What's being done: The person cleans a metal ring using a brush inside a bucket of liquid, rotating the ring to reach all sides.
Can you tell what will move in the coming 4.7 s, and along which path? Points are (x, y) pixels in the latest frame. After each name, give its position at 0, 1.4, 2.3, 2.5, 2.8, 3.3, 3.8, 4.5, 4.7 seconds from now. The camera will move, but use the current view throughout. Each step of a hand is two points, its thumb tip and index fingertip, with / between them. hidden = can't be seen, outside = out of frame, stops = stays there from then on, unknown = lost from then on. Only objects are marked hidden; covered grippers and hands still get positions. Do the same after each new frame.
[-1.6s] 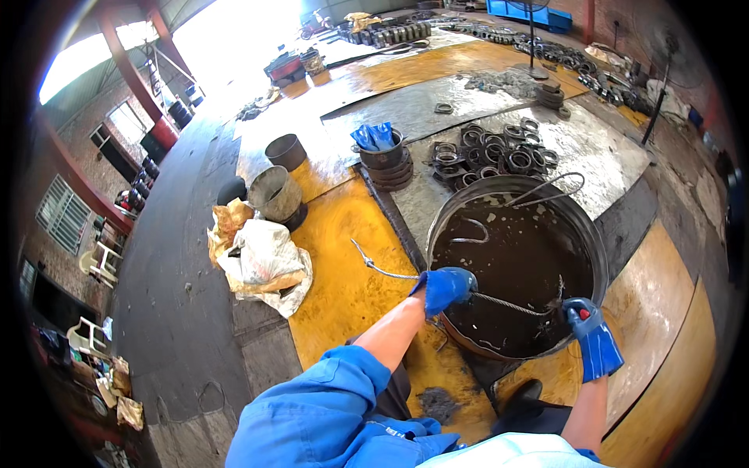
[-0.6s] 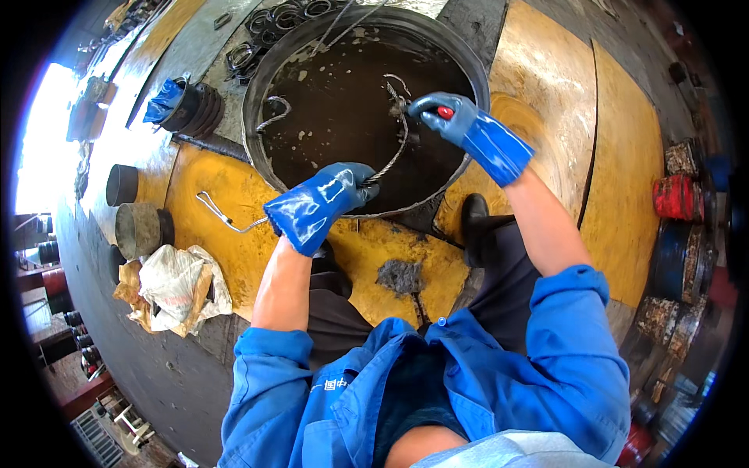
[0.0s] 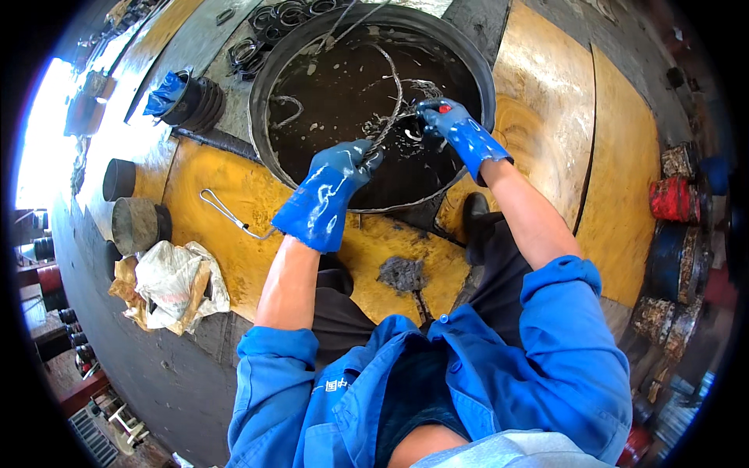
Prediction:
steel wire rope with looped ends: (390, 124) (411, 170) (412, 169) (419, 167) (405, 156) (383, 140) (385, 140) (380, 170) (388, 167)
paintbrush with red-tipped handle: (426, 119) (438, 118) (426, 128) (427, 121) (422, 116) (413, 113) (411, 99) (399, 135) (409, 111)
left hand: (376, 155)/(369, 149) (389, 188)/(384, 184) (389, 192)/(387, 184) (393, 194)/(392, 186) (383, 185)/(386, 172) (384, 174)/(383, 157) (366, 184)/(369, 172) (363, 189)/(363, 187) (370, 192)/(369, 187)
right hand: (422, 114)/(419, 109) (430, 98)/(429, 95) (420, 114)/(414, 111) (425, 111)/(420, 103) (424, 119)/(415, 112) (415, 110)/(403, 102) (409, 94)/(406, 88) (402, 108)/(397, 115) (405, 91)/(414, 94)

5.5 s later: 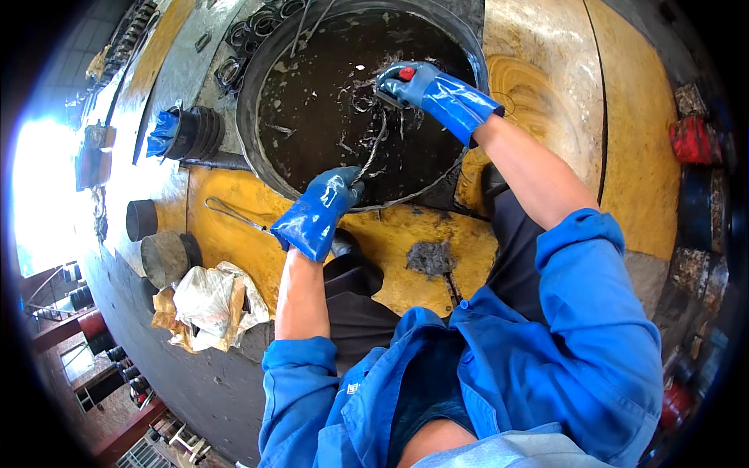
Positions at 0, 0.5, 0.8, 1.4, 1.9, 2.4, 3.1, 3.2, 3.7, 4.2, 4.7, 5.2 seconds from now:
steel wire rope with looped ends: (376, 145) (364, 139) (350, 119) (358, 128) (359, 166) (369, 138) (377, 127) (386, 130) (379, 136) (375, 143) (338, 139) (359, 136)
paintbrush with red-tipped handle: (393, 90) (390, 88) (396, 101) (394, 84) (377, 112) (393, 82) (366, 116) (363, 119) (354, 129) (360, 105) (344, 132) (372, 139)
left hand: (359, 185)/(359, 173) (347, 175)/(346, 165) (344, 162)/(343, 154) (349, 179)/(354, 174) (358, 188)/(358, 176) (344, 189)/(343, 176) (368, 186)/(372, 166) (385, 192)/(386, 169) (383, 187)/(384, 163) (332, 211)/(350, 192) (278, 188)/(289, 167) (328, 176)/(330, 172)
right hand: (385, 85)/(383, 83) (382, 70)/(383, 70) (409, 70)/(399, 78) (421, 58)/(411, 61) (381, 76)/(372, 85) (391, 77)/(387, 72) (372, 79)/(365, 94) (368, 81)/(360, 91) (358, 102)/(355, 108) (394, 63)/(381, 70) (368, 100)/(355, 106) (376, 114)/(372, 122)

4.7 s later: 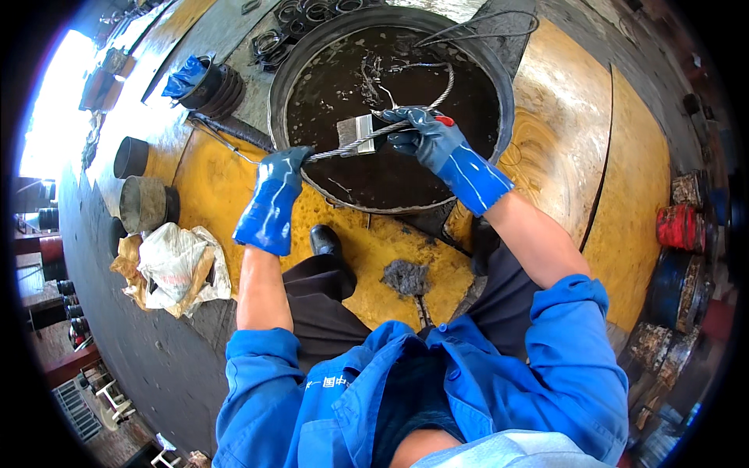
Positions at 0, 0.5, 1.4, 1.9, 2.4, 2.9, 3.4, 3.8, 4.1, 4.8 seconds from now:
steel wire rope with looped ends: (369, 137) (385, 141) (386, 160) (397, 139) (389, 117) (393, 131) (387, 139) (405, 157) (393, 155) (378, 117)
paintbrush with red-tipped handle: (379, 131) (396, 148) (409, 139) (447, 108) (405, 157) (448, 101) (404, 125) (429, 114) (404, 127) (439, 110)
left hand: (293, 164)/(310, 149) (344, 169)/(345, 166) (369, 165)/(368, 166) (359, 160)/(361, 159) (348, 163)/(354, 153) (346, 178)/(350, 172) (377, 156)/(374, 147) (372, 178)/(376, 168) (369, 164)/(374, 162) (330, 162)/(342, 146)
right hand: (411, 110)/(396, 112) (408, 126)/(401, 132) (404, 116)/(399, 116) (449, 99)/(445, 92) (418, 188)/(409, 185) (453, 126)/(438, 118) (413, 135)/(401, 126) (434, 121)/(422, 113) (411, 136)/(400, 131) (441, 90)/(436, 99)

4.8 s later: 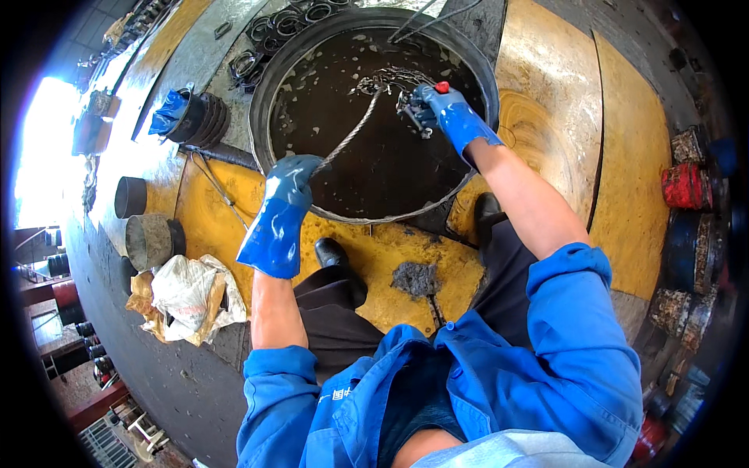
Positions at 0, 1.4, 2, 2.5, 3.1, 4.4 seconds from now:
steel wire rope with looped ends: (357, 128) (384, 132) (366, 141) (334, 152) (345, 155) (380, 158)
paintbrush with red-tipped handle: (421, 108) (378, 104) (376, 115) (355, 125) (352, 127) (404, 120)
left hand: (316, 181)/(326, 163) (355, 169)/(362, 155) (333, 159)/(342, 144) (297, 174)/(306, 157) (326, 188)/(308, 163) (372, 168)/(378, 162)
right hand: (419, 87)/(416, 97) (396, 83)/(387, 84) (401, 97)/(392, 94) (369, 106)/(359, 107) (362, 106)/(359, 105) (409, 86)/(402, 91)

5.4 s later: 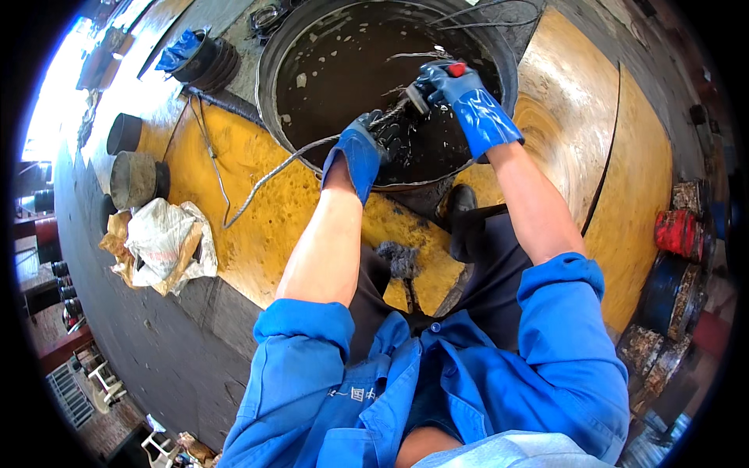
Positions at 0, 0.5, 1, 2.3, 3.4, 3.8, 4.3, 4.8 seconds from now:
steel wire rope with looped ends: (390, 113) (381, 93) (374, 104) (351, 86) (324, 66) (339, 64) (328, 61) (323, 71)
paintbrush with red-tipped handle: (424, 90) (411, 98) (424, 74) (399, 80) (394, 42) (367, 69) (372, 76) (358, 77)
left hand: (365, 116)/(380, 110) (344, 109)/(361, 100) (346, 120)/(361, 110) (295, 116)/(310, 107) (276, 109)/(286, 99) (287, 103)/(299, 95) (278, 108)/(289, 97) (276, 115)/(287, 105)
right hand: (427, 70)/(425, 72) (446, 78)/(434, 80) (457, 51)/(445, 51) (401, 78)/(393, 72) (430, 38)/(416, 30) (394, 52)/(385, 49) (377, 69)/(370, 61) (367, 96)/(353, 86)

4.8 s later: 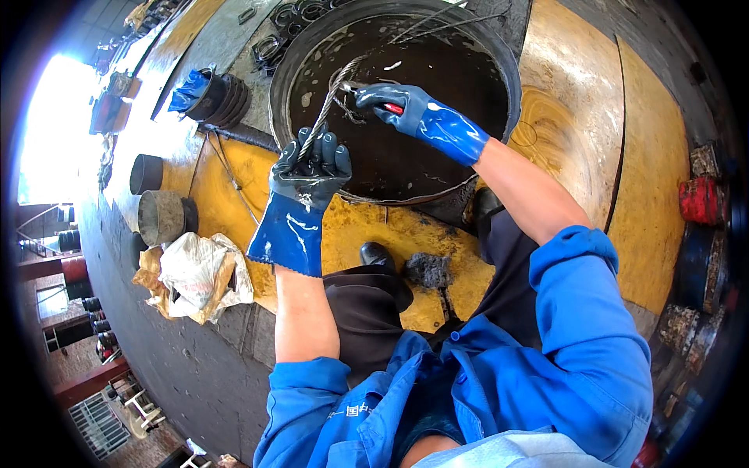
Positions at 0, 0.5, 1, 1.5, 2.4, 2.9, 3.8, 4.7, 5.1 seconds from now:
steel wire rope with looped ends: (330, 96) (341, 105) (361, 114) (323, 107) (312, 99) (317, 90) (320, 88) (339, 102) (324, 100)
paintbrush with red-tipped handle: (365, 96) (360, 92) (366, 126) (362, 122) (380, 123) (369, 137) (393, 86) (380, 111) (411, 95)
left hand: (292, 144)/(300, 133) (302, 144)/(311, 132) (323, 140)/(334, 133) (286, 145)/(296, 134) (285, 139)/(290, 128) (288, 135)/(293, 124) (283, 139)/(290, 126) (289, 147)/(301, 139) (271, 154)/(286, 143)
right hand: (377, 113)/(362, 105) (367, 101)/(352, 92) (386, 137)/(358, 132) (379, 131)/(359, 127) (386, 128)/(374, 122) (380, 157)/(358, 149) (400, 77)/(390, 72) (391, 106)/(376, 103) (404, 85)/(399, 78)

